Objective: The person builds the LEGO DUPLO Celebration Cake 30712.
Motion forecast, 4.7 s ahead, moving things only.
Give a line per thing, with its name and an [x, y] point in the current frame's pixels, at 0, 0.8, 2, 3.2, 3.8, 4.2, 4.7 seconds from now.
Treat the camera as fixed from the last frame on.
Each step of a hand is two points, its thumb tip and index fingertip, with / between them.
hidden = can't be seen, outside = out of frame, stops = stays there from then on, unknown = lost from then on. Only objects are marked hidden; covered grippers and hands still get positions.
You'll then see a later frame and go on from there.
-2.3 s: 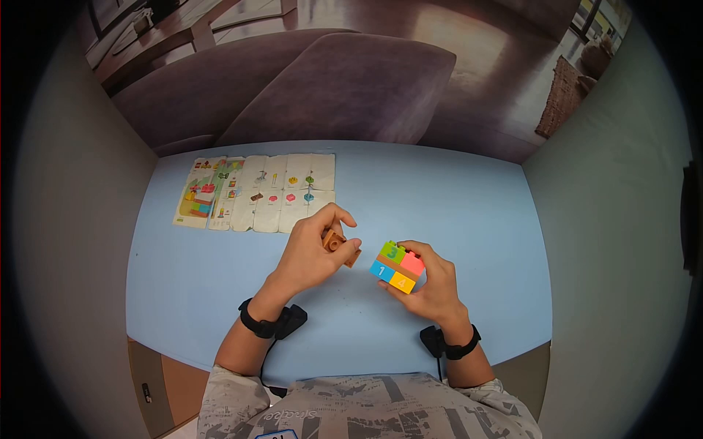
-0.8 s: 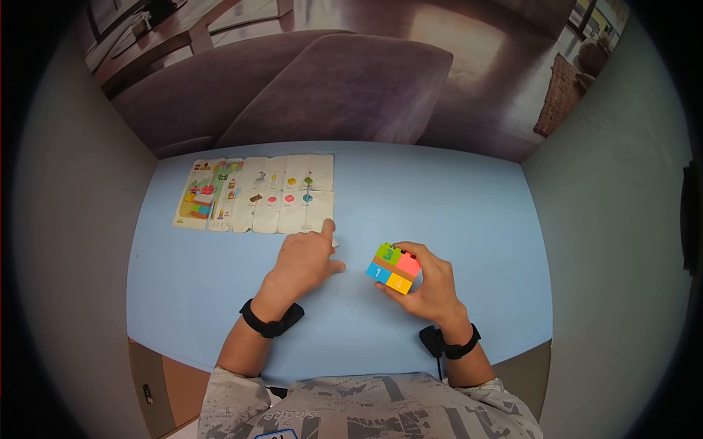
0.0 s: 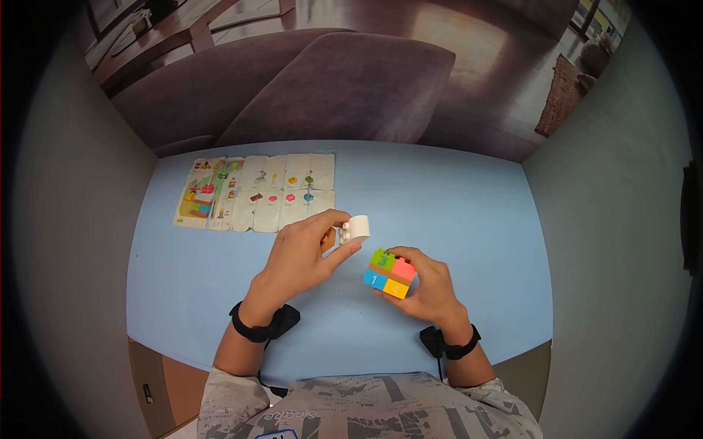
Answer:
multicolored numbered brick stack: [390, 273] [382, 286] [405, 276] stops
brown flat plate: [328, 238] [348, 259] [350, 263] [351, 264] stops
white rounded brick: [355, 229] [378, 254] [387, 255] [391, 250] stops
left hand: [357, 247]/[345, 224] [379, 272]/[377, 245] [394, 275]/[381, 243] [392, 274]/[377, 245] [395, 275]/[375, 248] [393, 275]/[375, 245] [393, 279]/[382, 228]
right hand: [376, 292]/[389, 253] [372, 312]/[388, 258] [396, 273]/[400, 253] [407, 265]/[404, 256] [404, 267]/[399, 254] [398, 267]/[407, 248] [390, 277]/[404, 245]

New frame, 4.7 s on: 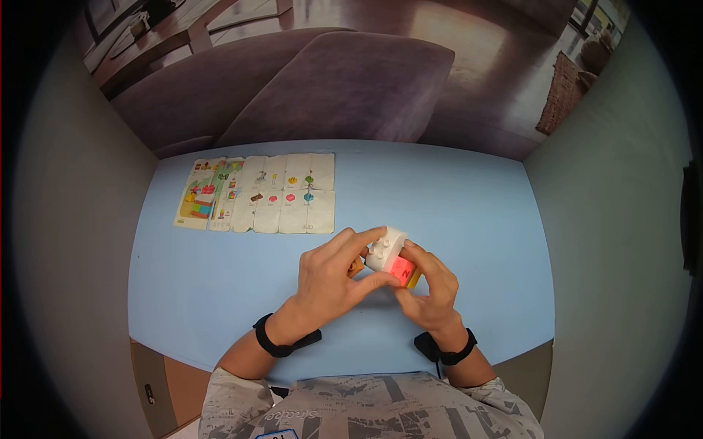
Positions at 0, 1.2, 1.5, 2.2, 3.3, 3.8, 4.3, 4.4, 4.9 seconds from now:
multicolored numbered brick stack: [405, 273] [406, 280] [407, 285] [416, 291] [404, 292] [406, 288] [413, 290] stops
brown flat plate: [356, 266] [347, 267] [341, 276] [338, 278] [353, 281] [361, 285] [353, 280] [354, 283] [352, 271]
white rounded brick: [386, 249] [383, 262] [386, 276] [385, 276] [380, 280] [385, 282] [392, 282] stops
left hand: [393, 279]/[382, 228] [383, 283]/[385, 238] [373, 289]/[392, 254] [380, 293]/[377, 258] [384, 299]/[380, 272] [389, 305]/[388, 274] [389, 301]/[383, 275] [390, 305]/[382, 280] [386, 283]/[375, 263]
right hand: [391, 277]/[404, 245] [395, 286]/[401, 252] [401, 289]/[402, 256] [416, 290]/[409, 257] [395, 294]/[391, 260] [398, 291]/[399, 257] [403, 289]/[419, 249] [406, 291]/[417, 254] [414, 284]/[419, 254]

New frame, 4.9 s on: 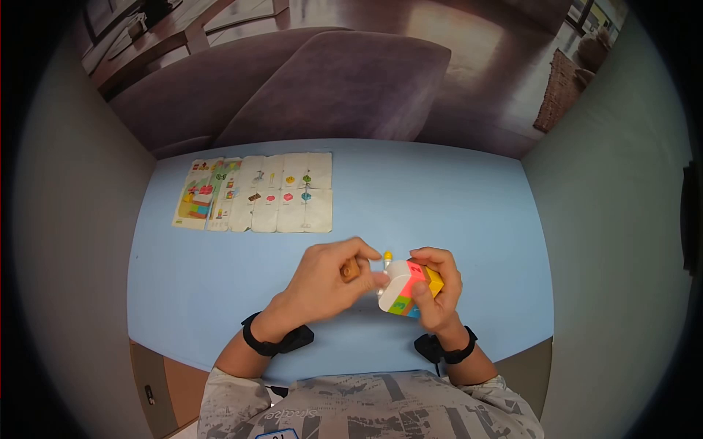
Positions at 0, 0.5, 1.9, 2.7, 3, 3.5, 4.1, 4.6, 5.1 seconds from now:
multicolored numbered brick stack: [414, 291] [415, 288] [393, 312] [407, 299] [407, 299] [404, 301] [407, 297] [410, 295] [405, 283]
brown flat plate: [350, 269] [354, 275] [375, 275] [401, 273] [399, 272] [394, 275] [381, 272] [393, 277] [388, 270]
white rounded brick: [393, 284] [393, 279] [395, 270] [389, 265] [387, 270] [380, 273] [371, 272] [382, 276] [376, 264]
left hand: [385, 281]/[374, 261] [385, 292]/[379, 267] [394, 285]/[392, 256] [384, 282]/[390, 249] [385, 284]/[398, 252] [397, 288]/[396, 252] [385, 284]/[388, 249] [401, 294]/[396, 251] [393, 283]/[387, 235]
right hand: [413, 281]/[417, 252] [408, 278]/[411, 253] [371, 294]/[380, 260] [391, 284]/[400, 256] [389, 286]/[396, 262] [386, 288]/[393, 264] [395, 281]/[398, 260] [408, 273]/[417, 243] [389, 292]/[407, 247]

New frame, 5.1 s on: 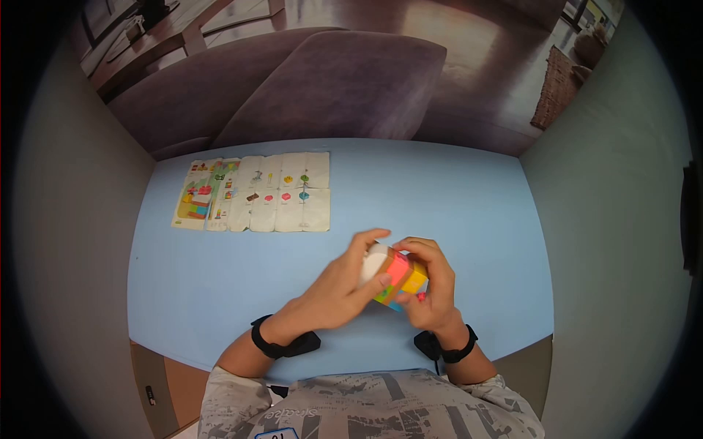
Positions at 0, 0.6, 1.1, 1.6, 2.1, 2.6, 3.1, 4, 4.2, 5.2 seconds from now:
multicolored numbered brick stack: [402, 280] [394, 296] [379, 279] hidden hidden hidden hidden hidden hidden hidden
white rounded brick: [373, 261] [383, 263] [373, 253] [371, 273] [368, 276] [370, 275] [371, 277] stops
white toy candle with yellow flame: hidden hidden hidden hidden [371, 261] [382, 260] [395, 258] [399, 269] [401, 268] [406, 268]
left hand: [390, 280]/[384, 233] [394, 277]/[387, 240] [378, 267]/[369, 234] [369, 292]/[373, 247] [350, 294]/[364, 249] [354, 287]/[356, 264] [372, 291]/[369, 268] [369, 287]/[367, 276] [370, 287]/[370, 271] [373, 237]/[370, 194]
right hand: [386, 289]/[403, 244] [368, 329]/[394, 248] [363, 308]/[384, 234] [375, 301]/[376, 250] [381, 291]/[373, 253] [388, 276]/[379, 270] [393, 263]/[389, 253] [384, 270]/[382, 258] [387, 267]/[384, 255] [391, 266]/[388, 256]

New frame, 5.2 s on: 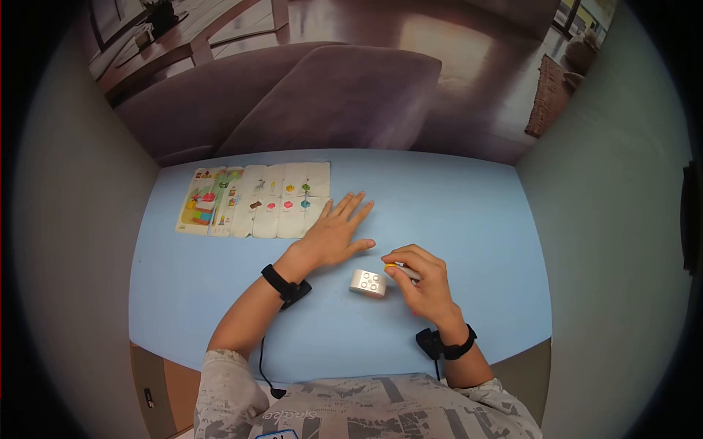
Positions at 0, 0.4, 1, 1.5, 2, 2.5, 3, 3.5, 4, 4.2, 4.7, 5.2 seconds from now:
white rounded brick: [368, 283] [368, 283] [368, 283] [368, 283] [378, 282] [378, 287] [380, 294] stops
white toy candle with yellow flame: [403, 271] [409, 269] [406, 267] [396, 270] hidden hidden hidden [428, 303] [435, 310] [412, 320] [411, 303] [439, 298]
pink flower piece: hidden hidden hidden hidden hidden hidden hidden [424, 300] [424, 298] [398, 307] [385, 289] [387, 288]
left hand: [372, 243]/[369, 202] [358, 255]/[358, 218] [323, 280]/[312, 233] [351, 319]/[343, 266] [373, 302]/[371, 259] [371, 300]/[371, 275] [361, 322]/[352, 265] unknown
right hand: [389, 269]/[386, 260] [394, 268]/[392, 260] [394, 266]/[390, 259] [389, 272]/[385, 266] [386, 273]/[380, 270] [384, 282]/[379, 280] [395, 304]/[396, 287] [409, 310]/[428, 284] [404, 314]/[418, 286] [381, 328]/[392, 291] [382, 314]/[389, 269] [415, 300]/[420, 292]

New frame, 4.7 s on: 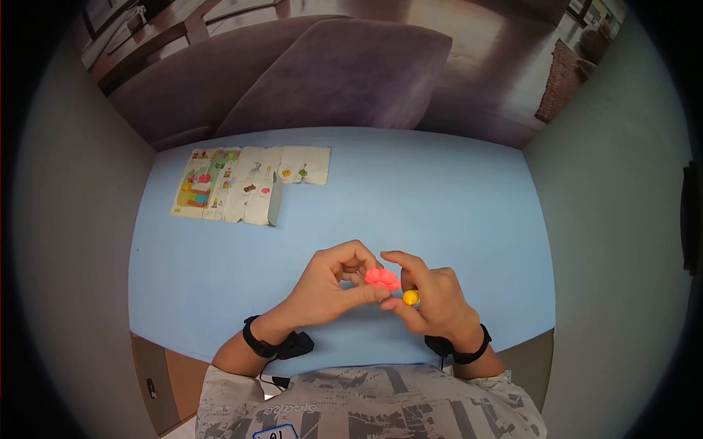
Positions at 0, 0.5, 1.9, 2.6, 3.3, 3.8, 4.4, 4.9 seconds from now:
white rounded brick: [376, 286] [376, 286] [376, 286] [376, 286] [376, 286] [377, 280] [362, 256] [362, 256]
white toy candle with yellow flame: [411, 296] [444, 293] [402, 273] [409, 269] [400, 263] [407, 258] [389, 252] [389, 253]
pink flower piece: [382, 280] [384, 278] [377, 252] [382, 250] [375, 262] [381, 264] [370, 256] [373, 256]
left hand: [383, 290]/[387, 269] [387, 292]/[390, 266] [373, 263]/[377, 228] [377, 268]/[386, 228] [373, 276]/[372, 255] [375, 291]/[368, 267] [369, 264]/[371, 246] [373, 264]/[373, 249]
right hand: [378, 308]/[387, 258] [415, 295]/[422, 285] [378, 276]/[391, 260] [384, 266]/[392, 250] [378, 267]/[388, 257] [385, 264]/[394, 256] [372, 259]/[382, 249] [375, 260]/[386, 251]

